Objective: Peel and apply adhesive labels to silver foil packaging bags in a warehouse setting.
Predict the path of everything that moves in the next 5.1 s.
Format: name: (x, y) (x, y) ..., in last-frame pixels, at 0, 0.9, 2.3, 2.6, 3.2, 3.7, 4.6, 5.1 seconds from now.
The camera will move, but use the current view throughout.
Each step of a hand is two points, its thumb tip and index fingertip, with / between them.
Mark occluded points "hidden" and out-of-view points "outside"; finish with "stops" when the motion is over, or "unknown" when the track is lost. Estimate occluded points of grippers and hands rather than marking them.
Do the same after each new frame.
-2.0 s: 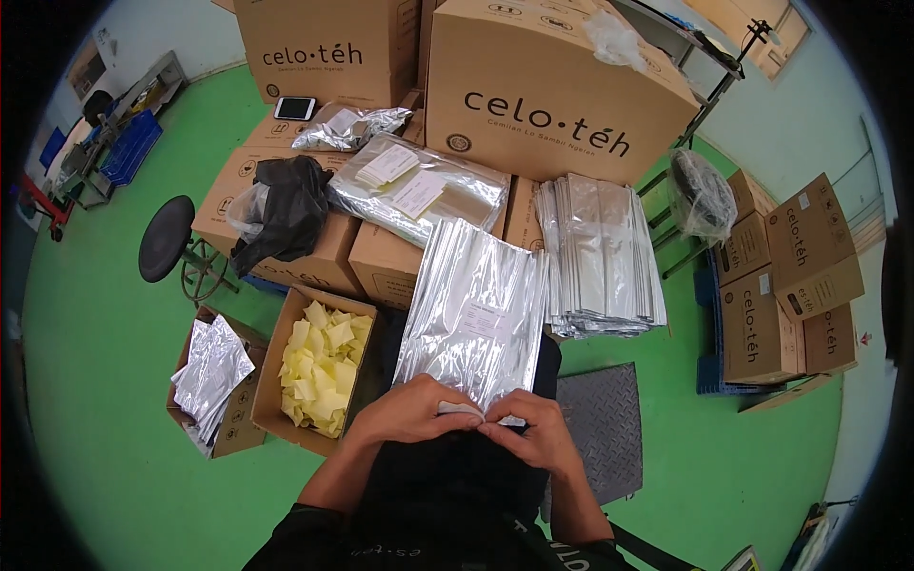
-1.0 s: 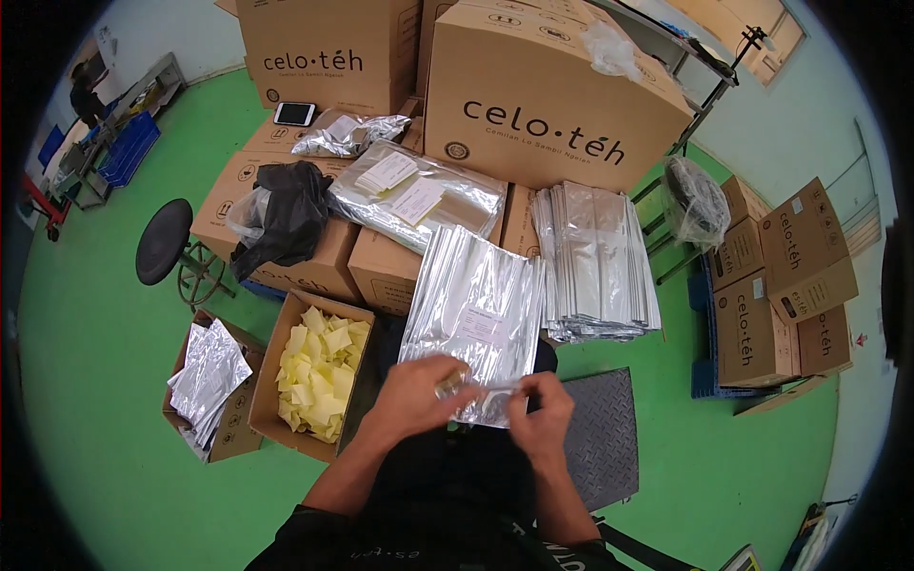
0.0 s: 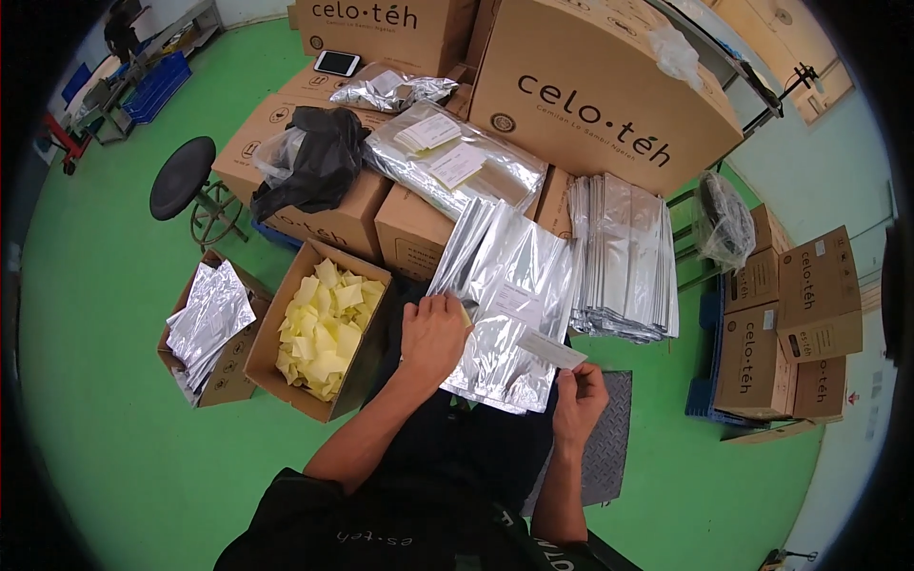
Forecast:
silver foil bag: (506, 310) (190, 317) (207, 317) stops
bunch of white adhesive labels: (464, 314) hidden (436, 368) (449, 386) (468, 409) (472, 407) (462, 384) (414, 357)
white adhesive label: (551, 350) (577, 337) hidden (492, 387) (494, 360) (495, 356) (490, 376) (457, 323)
left hand: (469, 327)/(453, 310) (200, 346)/(204, 349) (457, 370)/(456, 357) (474, 390)/(476, 374) (481, 390)/(495, 372) (481, 390)/(498, 371) (495, 388)/(495, 381) (425, 327)/(440, 330)
right hand: (567, 370)/(569, 371) (586, 358)/(583, 361) (477, 404)/(485, 377) (488, 396)/(495, 381) (504, 385)/(504, 384) (507, 380)/(505, 381) (501, 393)/(511, 385) (594, 368)/(598, 368)

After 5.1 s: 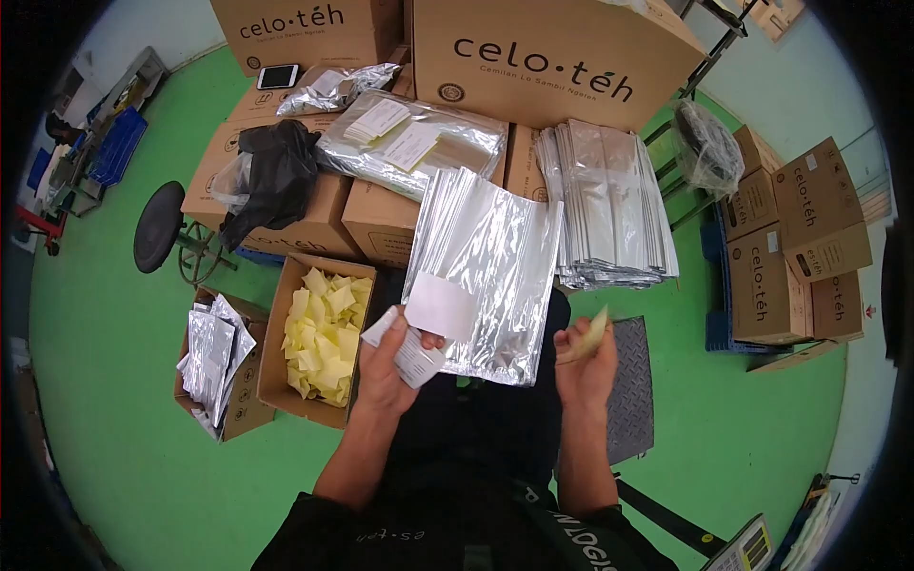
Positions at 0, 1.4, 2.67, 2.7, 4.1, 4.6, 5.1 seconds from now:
silver foil bag: (484, 278) (484, 278) (504, 254) (492, 253) hidden hidden hidden
bunch of white adhesive labels: (404, 350) hidden (334, 313) (338, 310) (450, 354) (467, 370) (468, 376)
white adhesive label: (440, 307) (496, 281) (511, 255) (499, 258) hidden hidden hidden
left hand: (408, 318)/(425, 317) (466, 299)/(477, 279) (351, 297)/(349, 288) (355, 294)/(355, 283) (468, 356)/(477, 344) (479, 377)/(483, 367) (484, 390)/(486, 384)
right hand: (596, 325)/(600, 324) (519, 299)/(547, 276) (550, 303)/(554, 301) (543, 305)/(548, 303) (489, 355)/(494, 337) (498, 389)/(502, 374) (497, 397)/(498, 379)

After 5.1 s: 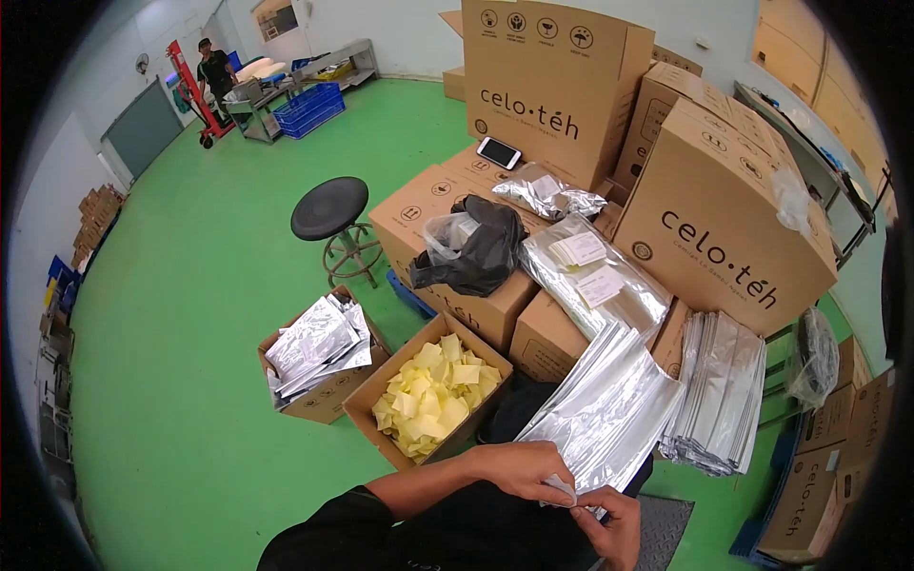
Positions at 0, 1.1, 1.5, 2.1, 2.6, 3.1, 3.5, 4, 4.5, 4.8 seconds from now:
silver foil bag: (604, 414) (604, 414) (604, 414) (604, 414) (604, 414) (604, 414) (603, 424) (309, 342) (324, 346) (324, 346)
bunch of white adhesive labels: (560, 488) (570, 468) (539, 442) (584, 479) hidden hidden hidden (292, 389) (341, 382) (454, 409)
white adhesive label: hidden hidden (586, 428) (605, 435) (599, 411) (599, 417) (589, 421) hidden hidden hidden
yellow label backing paper: hidden hidden (634, 456) (593, 510) hidden hidden hidden hidden hidden hidden
left hand: (568, 504)/(568, 500) (588, 478)/(596, 462) (560, 433)/(562, 432) (592, 473)/(602, 459) (576, 444)/(592, 423) (577, 404)/(577, 372) (560, 393)/(558, 381) (295, 367)/(302, 360) (337, 358)/(344, 361) (462, 394)/(479, 399)
right hand: (574, 513)/(580, 500) (598, 473)/(599, 471) (647, 471)/(649, 470) (612, 451)/(611, 446) (602, 421)/(613, 418) (617, 454)/(654, 438) (624, 457)/(647, 448) (628, 467)/(636, 463) (633, 475)/(636, 471) (617, 482)/(629, 471)

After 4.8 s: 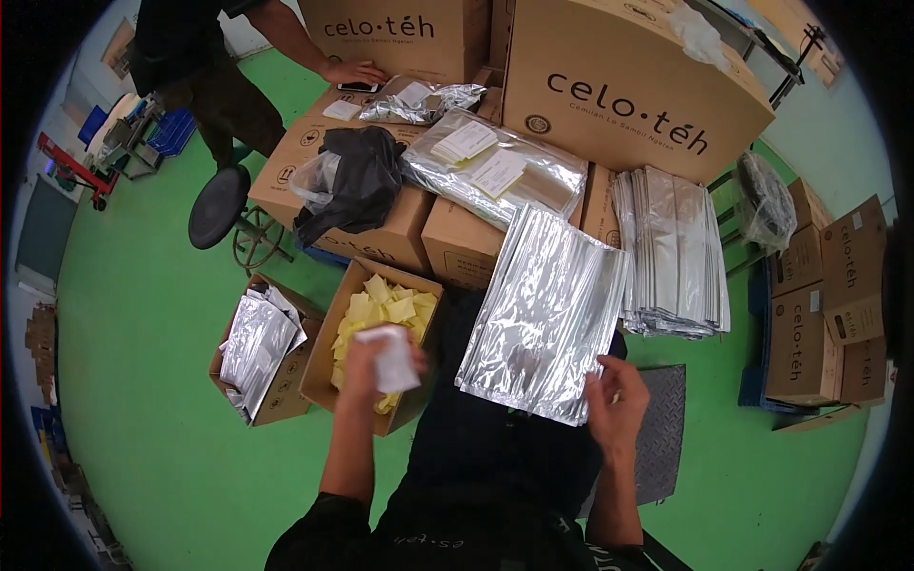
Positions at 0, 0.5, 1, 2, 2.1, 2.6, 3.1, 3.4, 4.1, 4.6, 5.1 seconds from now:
silver foil bag: (544, 317) (544, 317) (544, 317) (544, 317) (544, 317) (544, 317) (544, 317) (544, 317) (550, 324) (444, 295) (256, 326)
bunch of white adhesive labels: (390, 358) (524, 395) (515, 407) (512, 416) (509, 413) (506, 402) (479, 377) (553, 356) (496, 316) (367, 327) (239, 369)
white adhesive label: hidden hidden hidden hidden hidden (522, 370) (524, 348) (543, 302) (552, 329) (460, 298) hidden
yellow label backing paper: hidden hidden hidden hidden hidden hidden (562, 433) (614, 414) (603, 423) hidden hidden
yellow label backing paper: hidden hidden hidden hidden hidden hidden (567, 361) (645, 394) hidden hidden hidden
left hand: (391, 339)/(412, 338) (544, 399)/(545, 388) (528, 427)/(533, 421) (528, 424)/(522, 417) (522, 419)/(522, 411) (527, 403)/(530, 386) (497, 360)/(498, 354) (548, 340)/(552, 320) (513, 333)/(498, 309) (393, 319)/(389, 315) (240, 354)/(239, 353)
right hand: (591, 378)/(600, 364) (555, 408)/(560, 400) (537, 429)/(544, 419) (537, 424)/(541, 419) (534, 419)/(539, 413) (544, 393)/(550, 386) (577, 377)/(581, 377) (661, 368)/(664, 367) (617, 366)/(627, 360) (604, 365)/(611, 361) (591, 369)/(614, 363)

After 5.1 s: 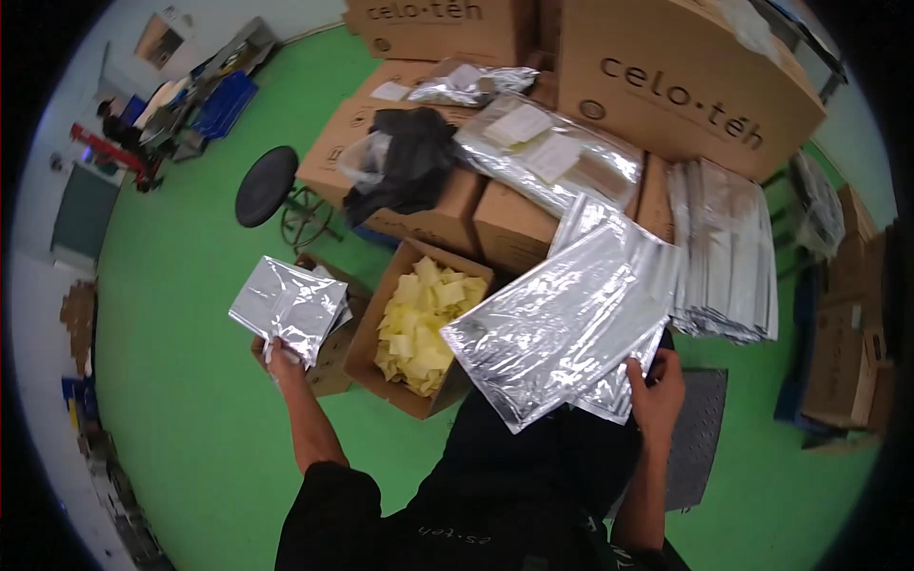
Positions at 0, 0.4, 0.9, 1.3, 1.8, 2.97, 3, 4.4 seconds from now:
silver foil bag: (550, 328) (550, 328) (541, 305) (601, 304) stops
bunch of white adhesive labels: (270, 350) (382, 327) (452, 332) (469, 342) (566, 396) (557, 411) (557, 411) (561, 384)
left hand: (271, 336)/(270, 334) (396, 310)/(400, 312) (488, 333)/(486, 328) (505, 335)/(493, 321) (582, 403)/(590, 389) (567, 423)/(564, 414) (568, 423)/(564, 414) (574, 387)/(570, 377)
right hand: (631, 362)/(654, 357) (634, 358)/(653, 356) (634, 355)/(646, 357) (653, 365)/(661, 361) (598, 402)/(605, 391) (575, 423)/(581, 415) (575, 422)/(581, 415) (596, 383)/(603, 378)

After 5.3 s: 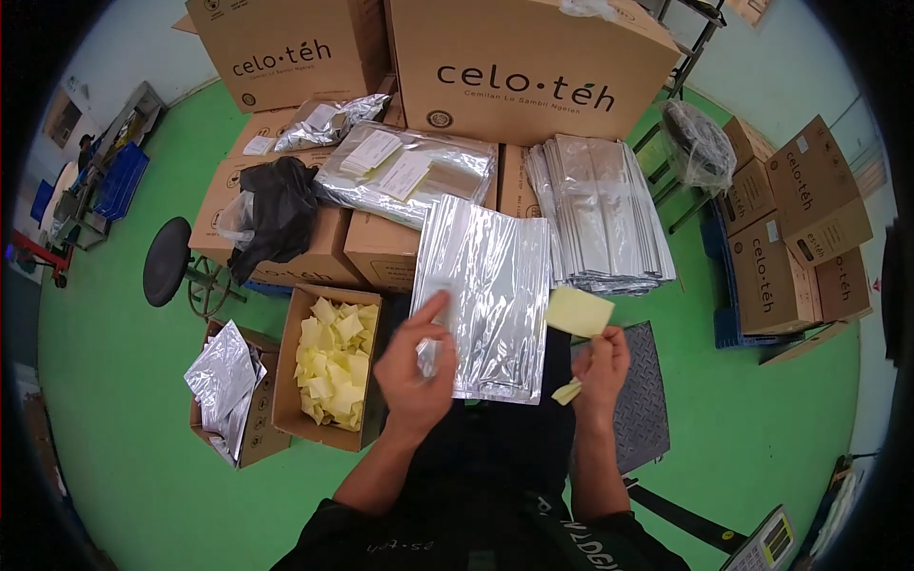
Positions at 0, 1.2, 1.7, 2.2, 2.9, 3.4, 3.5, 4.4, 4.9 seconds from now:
silver foil bag: (483, 303) (438, 317) (210, 376) (228, 379) (241, 409) (229, 393) stops
bunch of white adhesive labels: (427, 355) (375, 344) hidden hidden hidden (399, 388) (366, 378) (340, 371) (382, 322)
white adhesive label: (446, 294) (436, 322) hidden hidden hidden hidden hidden hidden hidden
yellow label backing paper: (567, 391) (571, 397) (579, 382) (628, 379) hidden hidden hidden hidden hidden
yellow label backing paper: (578, 311) (569, 362) hidden hidden hidden (416, 354) (376, 343) hidden hidden
left hand: (451, 336)/(451, 333) (392, 328)/(382, 322) (222, 405)/(224, 400) (227, 388)/(214, 393) (265, 376)/(256, 381) (417, 385)/(386, 322) (392, 371)/(368, 329) (364, 359)/(361, 345) (424, 314)/(424, 305)
right hand: (596, 334)/(595, 336) (598, 334)/(601, 333) (601, 327)/(606, 321) (647, 325)/(646, 325) (638, 357)/(643, 357) (428, 302)/(427, 321) (370, 314)/(373, 329) (542, 356)/(569, 324) (529, 332)/(538, 308)

